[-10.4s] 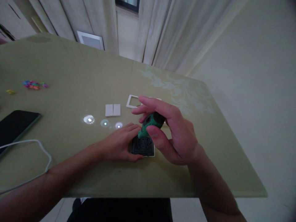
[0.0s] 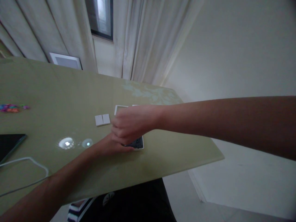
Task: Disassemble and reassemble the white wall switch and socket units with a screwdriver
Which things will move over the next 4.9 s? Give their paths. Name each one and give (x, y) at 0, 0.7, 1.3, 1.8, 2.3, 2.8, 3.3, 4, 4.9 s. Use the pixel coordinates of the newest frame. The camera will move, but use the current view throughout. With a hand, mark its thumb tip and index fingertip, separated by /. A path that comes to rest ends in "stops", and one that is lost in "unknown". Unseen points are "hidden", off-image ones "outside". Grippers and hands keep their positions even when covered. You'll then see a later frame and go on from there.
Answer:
green-handled screwdriver: hidden (161, 116) (153, 125) (153, 125) (151, 125) (151, 125) (148, 127) (145, 131) (146, 131)
dark grey switch module: (136, 142) (133, 139) (139, 135) (140, 136) (139, 137) (138, 137) (136, 138) stops
white plastic back box: (139, 148) (136, 148) (130, 143) (130, 137) (129, 139) (129, 140) (135, 140) stops
left hand: (130, 146)/(131, 135) (131, 148)/(133, 129) (129, 156)/(133, 127) (128, 147)/(134, 122) (130, 148)/(135, 122) (128, 148)/(135, 124) (131, 149)/(134, 127) (130, 146)/(133, 128) (131, 143)/(132, 129)
right hand: (117, 136)/(122, 132) (153, 117)/(157, 120) (141, 131)/(141, 134) (143, 132)/(143, 131) (142, 132)/(143, 131) (140, 132)/(145, 132) (138, 134)/(144, 131) (139, 149)/(138, 129) (140, 146)/(139, 128)

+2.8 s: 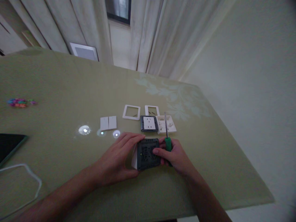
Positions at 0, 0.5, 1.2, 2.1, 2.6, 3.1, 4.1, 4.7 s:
green-handled screwdriver: (168, 140) (162, 141) (158, 145) (159, 145) (159, 145) (158, 145) (158, 130) (155, 128)
white plastic back box: (136, 157) (144, 157) stops
left hand: (134, 166)/(145, 138) (138, 168)/(144, 140) (137, 164)/(143, 141) (139, 161)/(141, 140) (137, 148)/(140, 141) (138, 165)/(143, 142) (138, 166)/(143, 141) (138, 164)/(144, 139)
right hand: (152, 150)/(157, 147) (148, 150)/(157, 143) (148, 172)/(149, 140) (150, 166)/(151, 138) (150, 161)/(150, 138) (149, 166)/(149, 137) (148, 129)/(155, 122) (145, 128)/(149, 120)

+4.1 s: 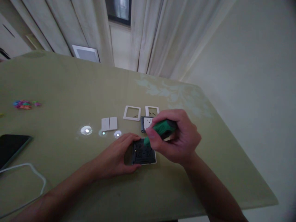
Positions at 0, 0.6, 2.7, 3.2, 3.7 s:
green-handled screwdriver: (156, 131) (154, 129) (141, 144) (144, 141) (147, 140)
white plastic back box: (144, 156) (144, 156) (140, 162) (141, 162) (144, 157)
right hand: (147, 130)/(153, 123) (144, 129)/(148, 121) (135, 153)/(130, 142) (139, 147)/(135, 136) (155, 150)/(137, 131)

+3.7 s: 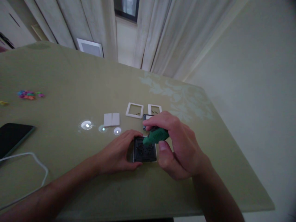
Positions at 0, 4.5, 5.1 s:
green-handled screwdriver: (153, 137) (151, 146) (148, 144)
right hand: (159, 147)/(143, 128) (142, 157)/(143, 136) (141, 149)/(140, 136)

